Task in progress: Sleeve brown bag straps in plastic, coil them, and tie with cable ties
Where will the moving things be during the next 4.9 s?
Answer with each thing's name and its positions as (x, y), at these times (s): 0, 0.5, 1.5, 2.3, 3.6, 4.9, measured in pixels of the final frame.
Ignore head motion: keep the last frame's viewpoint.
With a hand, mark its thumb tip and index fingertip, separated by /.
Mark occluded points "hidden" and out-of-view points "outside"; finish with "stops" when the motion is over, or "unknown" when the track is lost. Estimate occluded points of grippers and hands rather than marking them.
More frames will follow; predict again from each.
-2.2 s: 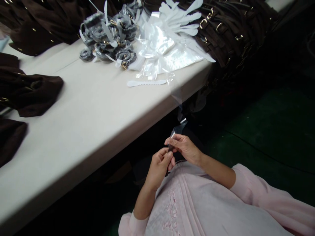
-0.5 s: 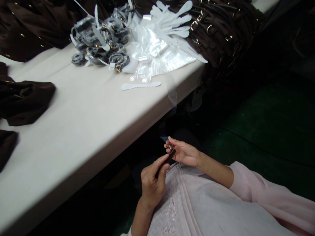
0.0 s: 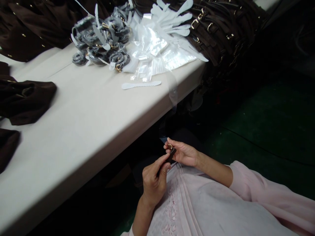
short brown strap with gold hardware: (169, 157) (165, 151) (166, 152) (164, 151) (164, 148) (160, 147)
small clear plastic sleeve: (165, 141) (169, 136) (168, 132) (169, 136) (165, 140) (162, 139)
left hand: (167, 165)/(169, 154) (162, 158)/(162, 151) (167, 158)/(167, 156) (164, 154)/(164, 155) (164, 153)/(165, 154) (158, 157)/(155, 149)
right hand: (167, 138)/(167, 143) (169, 139)/(167, 143) (166, 143)/(164, 146) (168, 141)/(168, 145) (164, 145)/(162, 148) (163, 147)/(161, 149)

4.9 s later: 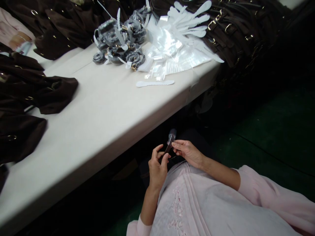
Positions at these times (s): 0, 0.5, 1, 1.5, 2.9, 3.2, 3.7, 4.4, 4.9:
short brown strap with gold hardware: (169, 144) (170, 142) (169, 143) (169, 143) (168, 145) (168, 148) (169, 152) (169, 148) (168, 147)
small clear plastic sleeve: (171, 137) (170, 137) (172, 136) (171, 138) (169, 140) (170, 143) (170, 147) (170, 143) (169, 142)
left hand: (167, 153)/(163, 146) (170, 148)/(165, 140) (166, 151)/(166, 147) (168, 148)/(168, 142) (166, 150)/(165, 146) (167, 153)/(166, 150) stops
right hand: (172, 144)/(170, 146) (169, 146)/(168, 150) (171, 144)/(169, 144) (173, 142)/(167, 148) (174, 145)/(175, 143) (172, 150)/(168, 149) (174, 152)/(172, 154) stops

